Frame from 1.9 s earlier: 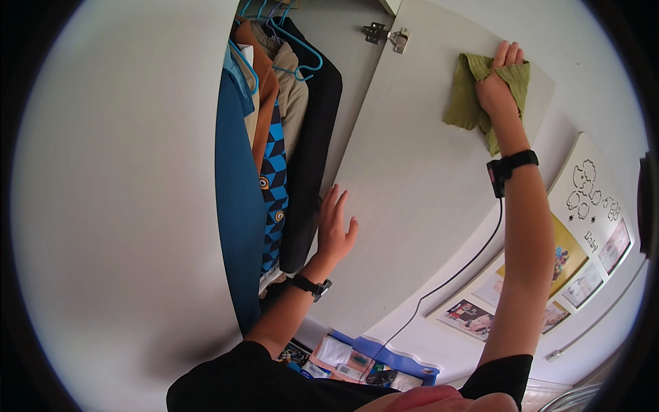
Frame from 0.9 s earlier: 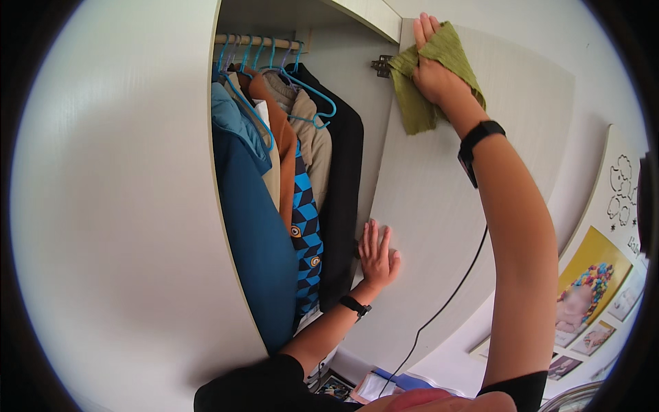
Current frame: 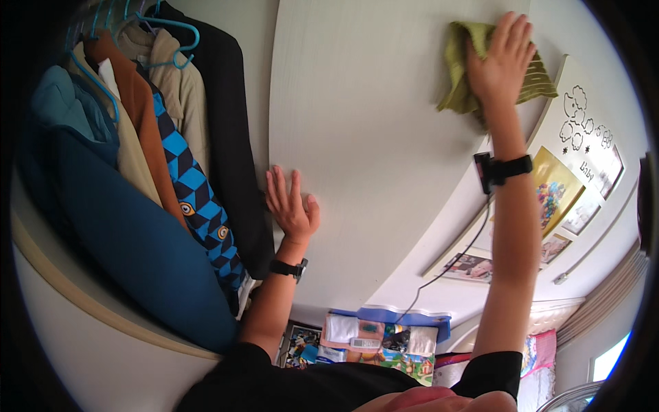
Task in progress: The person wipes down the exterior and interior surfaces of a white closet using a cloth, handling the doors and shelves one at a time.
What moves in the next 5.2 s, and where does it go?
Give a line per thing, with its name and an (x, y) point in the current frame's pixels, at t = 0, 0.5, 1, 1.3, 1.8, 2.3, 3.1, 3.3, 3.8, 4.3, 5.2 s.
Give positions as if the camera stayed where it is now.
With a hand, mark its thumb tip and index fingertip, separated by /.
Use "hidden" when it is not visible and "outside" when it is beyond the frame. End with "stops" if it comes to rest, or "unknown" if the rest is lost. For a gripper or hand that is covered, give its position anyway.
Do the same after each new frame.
green cloth: (489, 72) (405, 128) (441, 33) (331, 151) (417, 123) (396, 205) (374, 270) (403, 210) (396, 165) (325, 101) (315, 197)
left hand: (310, 195)/(295, 170) (311, 196)/(300, 171) (310, 195)/(298, 169) (291, 199)/(286, 177) (291, 205)/(284, 188) (288, 205)/(285, 191) (295, 206)/(286, 189) (298, 206)/(290, 188) (397, 239)/(407, 219) (369, 113)/(348, 83) (343, 212)/(329, 191)
right hand: (464, 31)/(510, 10) (383, 139)/(374, 98) outside (305, 154)/(301, 103) (391, 102)/(426, 51) unknown

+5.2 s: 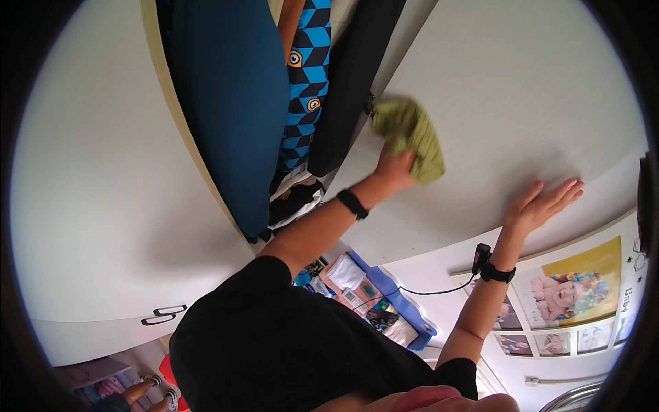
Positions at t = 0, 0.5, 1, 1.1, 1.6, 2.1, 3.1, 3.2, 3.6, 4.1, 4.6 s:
green cloth: (412, 134) (476, 55) (368, 209) (359, 196) (353, 178) (373, 193) (366, 250) (366, 250) (445, 233) (399, 226) (332, 253)
white closet door: (494, 118) (494, 118) (494, 118) (494, 118) (494, 118) (494, 118) (494, 118) (494, 118) (494, 118) (494, 118) (498, 138)
left hand: (428, 164)/(428, 137) (488, 102)/(485, 71) (385, 217)/(385, 207) (376, 201)/(375, 193) (379, 186)/(373, 177) (393, 209)/(392, 202) (361, 259)/(370, 255) (362, 260)/(371, 255) (440, 252)/(454, 240) (402, 243)/(409, 236) (331, 257)/(343, 237)
right hand: (543, 177)/(575, 178) (544, 177)/(577, 180) (545, 180)/(579, 182) (544, 177)/(578, 179) (544, 181)/(578, 187) (543, 184)/(577, 193) (535, 169)/(575, 178) (535, 170)/(573, 177) (546, 187)/(577, 191) (541, 191)/(567, 193) (542, 239)/(536, 206)

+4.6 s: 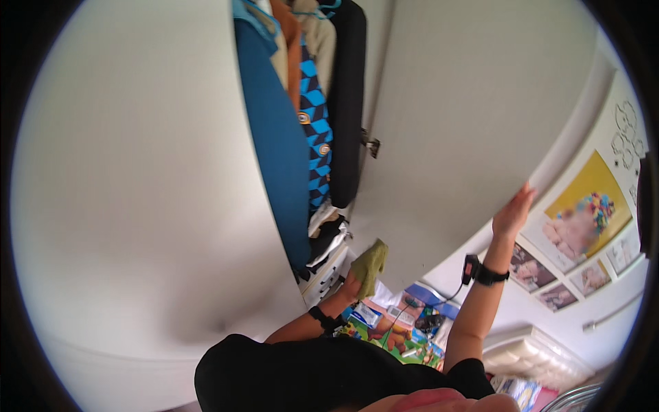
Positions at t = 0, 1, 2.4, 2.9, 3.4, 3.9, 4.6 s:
green cloth: (369, 268) (276, 320) (312, 281) (357, 187) (376, 91) (291, 201) (291, 199)
white closet door: (463, 129) (316, 154) stops
left hand: (369, 270)/(374, 253) (264, 317)/(274, 300) (282, 277)/(293, 268) (265, 288)/(280, 274) (272, 289)/(281, 282) (270, 289)/(279, 279) (272, 280)/(280, 271)
right hand: (532, 190)/(518, 167) (306, 243)/(301, 201) (316, 267)/(300, 258) (318, 185)/(337, 156) (357, 81)/(387, 58) (265, 193)/(289, 150) (272, 211)/(265, 172)

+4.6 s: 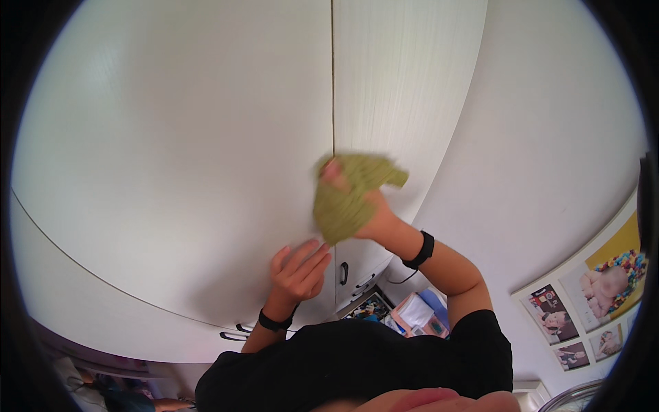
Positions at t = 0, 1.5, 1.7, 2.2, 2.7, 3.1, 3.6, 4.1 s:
green cloth: (352, 192) outside (458, 29) (365, 245) (374, 255) (348, 289) (346, 277) (342, 285)
left hand: (313, 266)/(323, 259) (327, 257)/(337, 241) (331, 256)/(342, 238) (328, 252)/(339, 233) (319, 253)/(332, 235) (311, 253)/(323, 240) (332, 264)/(344, 257) (336, 262)/(344, 258)
right hand: (331, 199)/(333, 159) outside (448, 28)/(448, 18) (351, 237)/(372, 219) (380, 241)/(375, 236) (349, 278)/(341, 276) (338, 274)/(335, 272) (338, 282)/(335, 278)

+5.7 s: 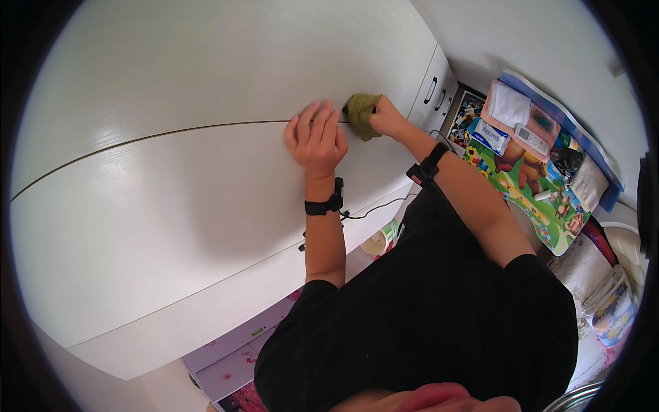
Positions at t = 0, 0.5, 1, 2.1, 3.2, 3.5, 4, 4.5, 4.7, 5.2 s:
green cloth: (361, 114) (358, 116) (388, 116) (395, 122) (420, 45) (415, 91) (427, 135) (461, 176) (467, 179) (484, 193)
left hand: (325, 122)/(335, 116) (328, 121)/(334, 115) (325, 121)/(334, 116) (366, 131)/(372, 118) (322, 141)/(329, 123) (326, 144)/(333, 126) (345, 141)/(354, 128) (453, 170)/(458, 142) (455, 179)/(460, 156) (463, 191)/(469, 170)
right hand: (368, 115)/(354, 110) (355, 113)/(350, 110) (392, 122)/(382, 116) (392, 122)/(391, 120) (400, 49)/(403, 47) (417, 80)/(413, 89) (428, 120)/(421, 122) (454, 193)/(453, 169) (465, 183)/(463, 172) (495, 184)/(489, 179)

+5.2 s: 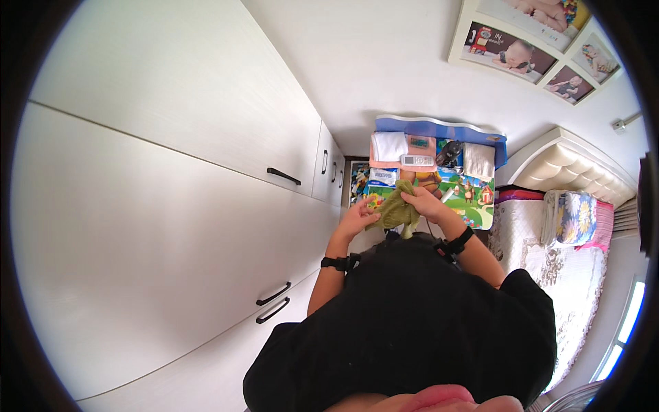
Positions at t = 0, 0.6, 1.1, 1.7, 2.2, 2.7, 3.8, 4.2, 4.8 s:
green cloth: (396, 208) (413, 213) (501, 132) (594, 53) hidden hidden hidden hidden (367, 173)
left hand: (379, 216)/(376, 201) (393, 214)/(403, 204) (434, 156)/(432, 152) (484, 19)/(490, 3) unknown
right hand: (400, 194)/(395, 195) (445, 198)/(429, 192) (507, 162)/(513, 130) (590, 76)/(588, 53) unknown

